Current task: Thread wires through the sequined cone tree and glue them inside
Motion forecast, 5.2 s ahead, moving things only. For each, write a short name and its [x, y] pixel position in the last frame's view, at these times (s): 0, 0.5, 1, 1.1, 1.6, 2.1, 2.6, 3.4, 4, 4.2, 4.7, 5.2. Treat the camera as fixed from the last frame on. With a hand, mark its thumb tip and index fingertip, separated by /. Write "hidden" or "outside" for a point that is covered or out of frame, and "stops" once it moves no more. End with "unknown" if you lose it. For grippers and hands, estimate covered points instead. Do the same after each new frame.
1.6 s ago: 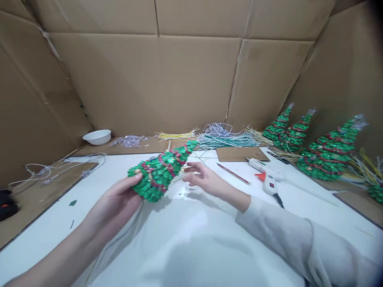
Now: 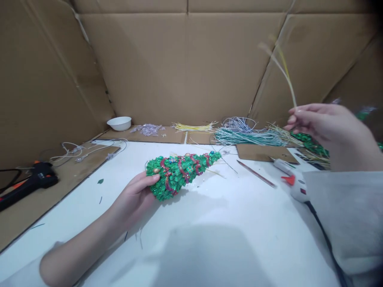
green sequined cone tree: [178, 171] [187, 169] [190, 170] [190, 170] [183, 171] [182, 172] [181, 172] [184, 174] stops
yellow and white wire pair: [287, 77] [286, 91] [307, 88] [294, 78] [216, 159] [215, 162] [196, 168] [193, 174] [193, 174] [193, 173] [196, 173] [197, 172]
left hand: [162, 173]/[169, 162] [167, 168]/[175, 156] [176, 174]/[183, 165] [176, 175]/[182, 166] [173, 176]/[178, 167] [176, 174]/[179, 166] [175, 170]/[181, 163] [180, 173]/[187, 167] [178, 172]/[186, 166] [180, 172]/[187, 166] [184, 171]/[189, 167] [185, 169]/[191, 168]
right hand: [294, 113]/[286, 112] [301, 119]/[290, 106] [303, 104]/[299, 103] [287, 114]/[281, 104] [218, 161]/[210, 159] [211, 159]/[199, 161] [205, 171]/[196, 174] [199, 173]/[195, 174] [198, 175]/[195, 177] [199, 173]/[197, 176] stops

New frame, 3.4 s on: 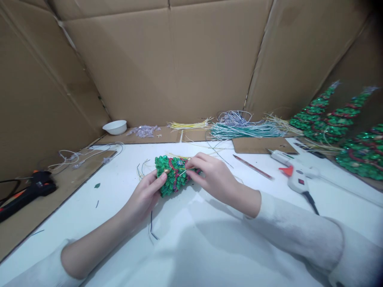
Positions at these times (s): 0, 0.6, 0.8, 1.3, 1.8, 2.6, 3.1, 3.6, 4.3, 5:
yellow and white wire pair: [184, 172] [182, 173] [183, 172] [187, 171] [189, 170] [192, 168] [190, 168] [191, 169] [194, 169] [194, 171]
left hand: [169, 172]/[178, 165] [167, 171]/[177, 165] [169, 171]/[179, 165] [173, 170]/[181, 166] [175, 168]/[182, 166] [180, 169]/[185, 169] [178, 167]/[184, 164] [180, 171]/[186, 164] [179, 173]/[184, 175] [180, 177]/[186, 170]
right hand: [190, 171]/[187, 172] [188, 173]/[186, 176] [190, 171]/[188, 174] [191, 171]/[189, 175] [191, 169]/[192, 173] [194, 169]/[193, 173] [195, 172]/[189, 175] [193, 170]/[193, 174] [202, 168]/[201, 170] [202, 171]/[205, 177]

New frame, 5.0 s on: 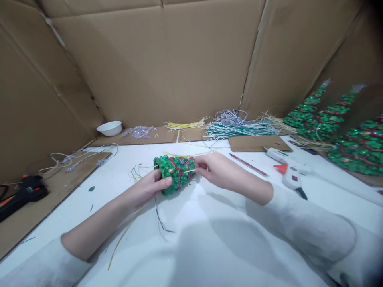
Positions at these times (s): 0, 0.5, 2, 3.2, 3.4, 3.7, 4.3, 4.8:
yellow and white wire pair: [190, 171] [192, 177] [186, 181] [189, 178] [187, 178] [187, 178] hidden hidden
left hand: [176, 178]/[182, 171] [176, 191]/[181, 182] [173, 191]/[174, 183] [167, 190]/[177, 176] [168, 190]/[177, 175] stops
right hand: [198, 171]/[201, 176] [203, 173]/[207, 179] [191, 187]/[196, 189] [197, 179]/[199, 183] [192, 179]/[195, 182] [194, 177]/[195, 183] [189, 174]/[189, 178] [186, 176]/[192, 181]

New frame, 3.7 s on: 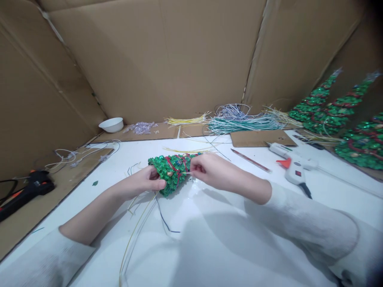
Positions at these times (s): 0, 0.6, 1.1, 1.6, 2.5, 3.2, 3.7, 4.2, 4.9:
left hand: [167, 184]/[177, 167] [167, 184]/[177, 166] [167, 184]/[178, 168] [167, 184]/[169, 182] [170, 183]/[163, 185] [178, 175]/[179, 167] [180, 174]/[181, 163] [181, 174]/[183, 162] [179, 171]/[183, 163]
right hand: [194, 172]/[195, 178] [189, 169]/[189, 173] [186, 171]/[192, 176] [186, 170]/[188, 174] [186, 171]/[187, 173] [184, 172]/[185, 176] [185, 171]/[186, 175] [184, 170]/[183, 175] [181, 172]/[183, 176]

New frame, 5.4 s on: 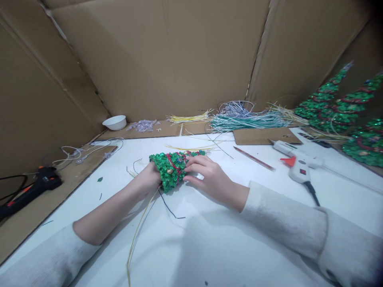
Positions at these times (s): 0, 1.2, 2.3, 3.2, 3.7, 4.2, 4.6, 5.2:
green sequined cone tree: [172, 167] [170, 167] [175, 162] [187, 171] [187, 171] [187, 171] [189, 171] [191, 171]
left hand: [181, 167]/[184, 158] [172, 174]/[170, 178] [167, 167]/[173, 163] [177, 183]/[187, 160] [179, 185]/[187, 159] [177, 184]/[187, 159] [182, 184]/[186, 159] [192, 180]/[192, 158]
right hand: [184, 178]/[185, 175] [183, 181]/[182, 170] [169, 183]/[170, 185] [188, 211]/[187, 201] [186, 207]/[186, 204] [184, 205]/[185, 203] [185, 204]/[184, 199] [187, 200]/[181, 200]

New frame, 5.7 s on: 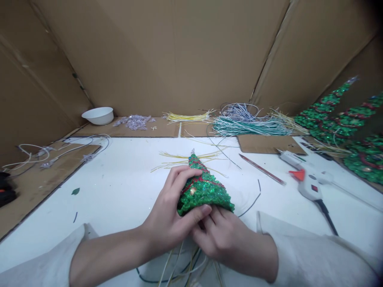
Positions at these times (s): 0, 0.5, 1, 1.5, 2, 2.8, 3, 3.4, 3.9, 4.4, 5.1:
green sequined cone tree: [203, 190] [203, 189] [205, 189] [204, 189] [204, 188] [204, 188] [204, 187] [204, 186] [203, 187] [203, 184] [202, 182]
left hand: [206, 204]/[204, 175] [206, 201]/[205, 174] [206, 204]/[201, 173] [206, 203]/[202, 177] [202, 208]/[201, 180] [211, 212]/[197, 182] [204, 208]/[198, 183] [203, 207]/[197, 182] [207, 206]/[199, 181] [207, 202]/[198, 179] [204, 202]/[196, 179]
right hand: [197, 224]/[192, 221] [199, 222]/[191, 219] [204, 224]/[192, 215] [206, 225]/[191, 211] [182, 250]/[193, 223] outside/[186, 207] outside/[191, 214] outside/[190, 217] outside/[194, 212] [179, 269]/[193, 208] [179, 259]/[197, 211]

